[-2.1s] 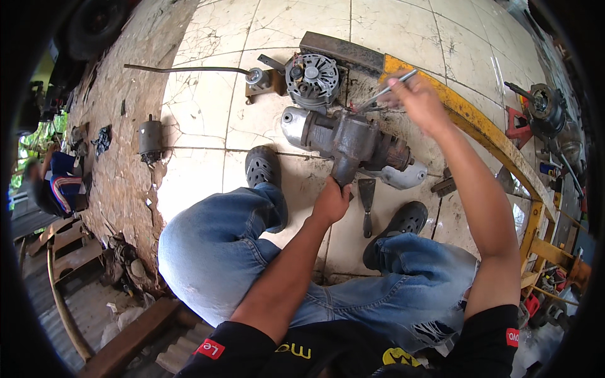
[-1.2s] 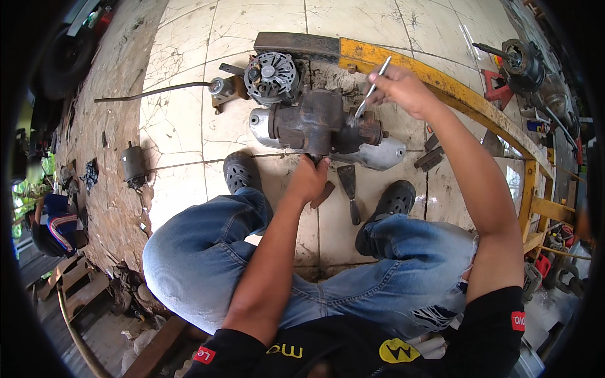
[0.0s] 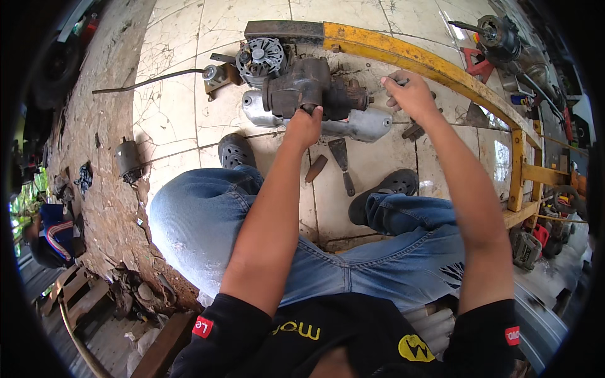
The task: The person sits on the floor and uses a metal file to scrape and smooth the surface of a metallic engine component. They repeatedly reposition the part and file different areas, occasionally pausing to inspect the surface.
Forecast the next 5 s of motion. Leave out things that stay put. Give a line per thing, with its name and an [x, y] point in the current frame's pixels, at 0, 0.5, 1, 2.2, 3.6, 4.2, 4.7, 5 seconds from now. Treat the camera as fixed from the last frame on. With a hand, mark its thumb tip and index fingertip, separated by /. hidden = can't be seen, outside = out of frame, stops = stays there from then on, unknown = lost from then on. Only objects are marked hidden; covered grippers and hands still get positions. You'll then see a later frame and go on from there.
thin metal hand tool: [397, 82] [324, 151] [346, 147] [366, 167] stops
long wooden wire brush: [414, 130] [414, 130] [414, 130] [413, 139] [350, 72] [349, 99] stops
left hand: [318, 107]/[306, 118] [316, 107]/[305, 117] [317, 106]/[304, 115] [312, 126]/[298, 129] [328, 114]/[315, 126] [323, 118]/[312, 127] [324, 120]/[311, 129] [326, 115]/[314, 125]
right hand: [387, 79]/[388, 81] [327, 147]/[328, 137] [342, 148]/[340, 141] [429, 148]/[430, 137] [350, 101]/[357, 77] [349, 128]/[357, 104] [350, 129]/[357, 103] [354, 131]/[358, 104]

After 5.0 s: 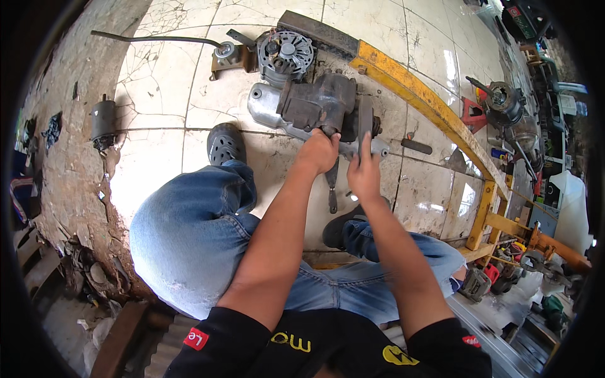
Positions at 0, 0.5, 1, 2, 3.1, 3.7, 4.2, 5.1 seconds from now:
long wooden wire brush: [365, 123] [377, 106] [375, 135] [379, 130] [364, 140] [370, 102] [393, 122] [399, 138]
right hand: [357, 155]/[368, 131] [359, 137]/[378, 116] [358, 157]/[380, 138] [359, 152]/[379, 135] [339, 169]/[359, 150] [348, 126]/[364, 105] [375, 136]/[397, 123] [368, 151]/[385, 145]

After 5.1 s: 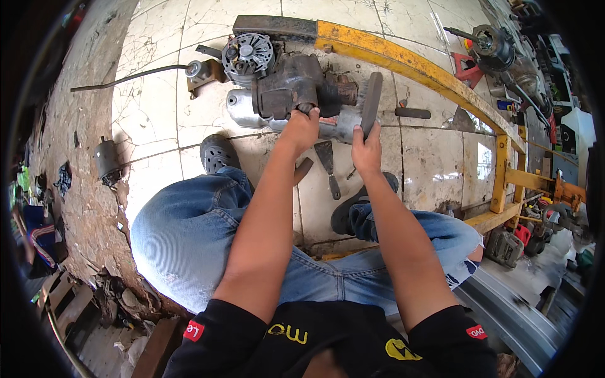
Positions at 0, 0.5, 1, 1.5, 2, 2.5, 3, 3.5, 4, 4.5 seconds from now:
dark cast-iron steering gearbox: [302, 89] [301, 92] [296, 108] [304, 111] [303, 122] [307, 109] [307, 105] [310, 113] [316, 113] [305, 106]
long wooden wire brush: [371, 104] [362, 126] [328, 133] [342, 138] [365, 152] [378, 143] [395, 130] stops
left hand: [315, 107]/[299, 119] [309, 113]/[296, 124] [288, 130]/[275, 137] [300, 128]/[288, 140] [284, 138]/[297, 156] [292, 127]/[303, 136] [306, 116]/[313, 130] [322, 107]/[324, 123] [322, 101]/[334, 107] [325, 103]/[337, 103]
right hand: [355, 128]/[374, 118] [385, 140]/[378, 123] [345, 146]/[334, 131] [362, 154]/[354, 139] [385, 163]/[377, 150] [392, 154]/[387, 142] [353, 130]/[352, 108] [348, 144]/[347, 124] [353, 118]/[351, 107] [334, 115]/[333, 99]

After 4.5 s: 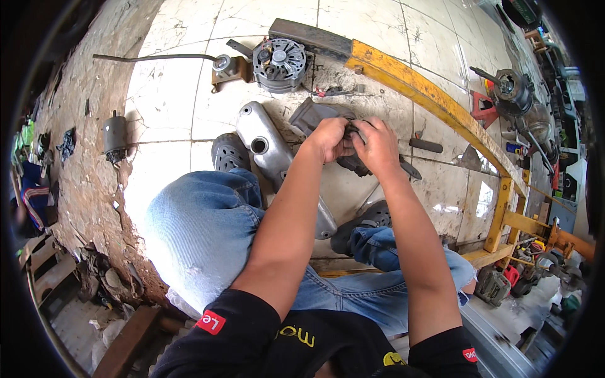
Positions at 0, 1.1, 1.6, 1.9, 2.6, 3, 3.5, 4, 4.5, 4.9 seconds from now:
dark cast-iron steering gearbox: [327, 123] [319, 134] [321, 131] [326, 132] [327, 133] [326, 140] [322, 143] [317, 141] [323, 135] [325, 137]
left hand: [348, 124]/[359, 126] [310, 118]/[305, 117] [311, 119]/[307, 117] [313, 118]/[308, 116] [311, 116]/[309, 114] [317, 67]/[314, 57] [300, 113]/[286, 106] [289, 80]/[272, 77] [269, 69]/[260, 64] [265, 69]/[258, 67]
right hand: [355, 137]/[356, 121] [357, 138]/[357, 123] [363, 138]/[355, 128] [349, 136]/[367, 126] [351, 138]/[358, 123] [344, 127]/[361, 120] [346, 128]/[360, 119] [350, 118]/[369, 125] [351, 131]/[362, 113] [351, 139]/[357, 118]

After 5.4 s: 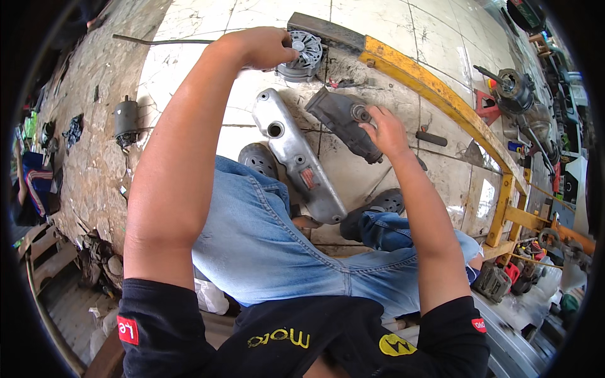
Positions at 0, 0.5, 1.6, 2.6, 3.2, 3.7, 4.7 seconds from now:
silver valve cover: [299, 159] [299, 159] [299, 159] [299, 159] [298, 159] [307, 152] [326, 148]
left hand: [294, 54]/[285, 51] [293, 53]/[284, 50] [292, 53]/[283, 50] [273, 44]/[258, 44] [279, 45]/[267, 44] [274, 48]/[263, 42] [290, 46]/[279, 39]
right hand: [363, 126]/[367, 107] [359, 122]/[374, 112] [360, 120]/[369, 110] [358, 119]/[373, 117] [317, 191]/[333, 165] [327, 177]/[334, 157] [365, 105]/[361, 114]

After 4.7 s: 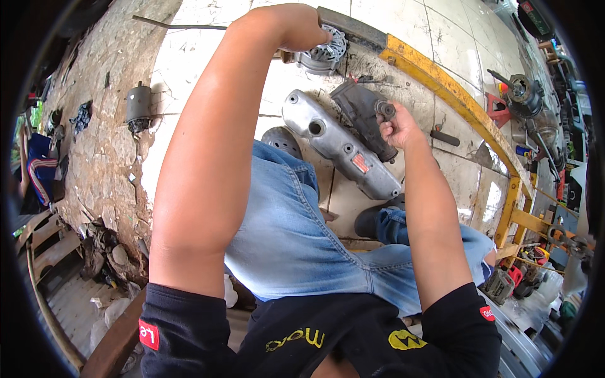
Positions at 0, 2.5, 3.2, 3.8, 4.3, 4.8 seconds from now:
dark cast-iron steering gearbox: [364, 115] [361, 137] [364, 134] [365, 118] [364, 112] [365, 111]
thin metal hand tool: [394, 180] [394, 180] [394, 180] [394, 180] [371, 200] [368, 179]
left hand: [329, 37]/[314, 29] [366, 159]/[339, 161] [369, 149]/[345, 146] [372, 130]/[351, 136] [370, 121]/[349, 126] [374, 119]/[353, 123]
right hand: [387, 102]/[382, 111] [339, 184]/[342, 175] [376, 186]/[376, 181] [378, 164]/[382, 155] [382, 187]/[379, 185] [372, 188]/[370, 184]

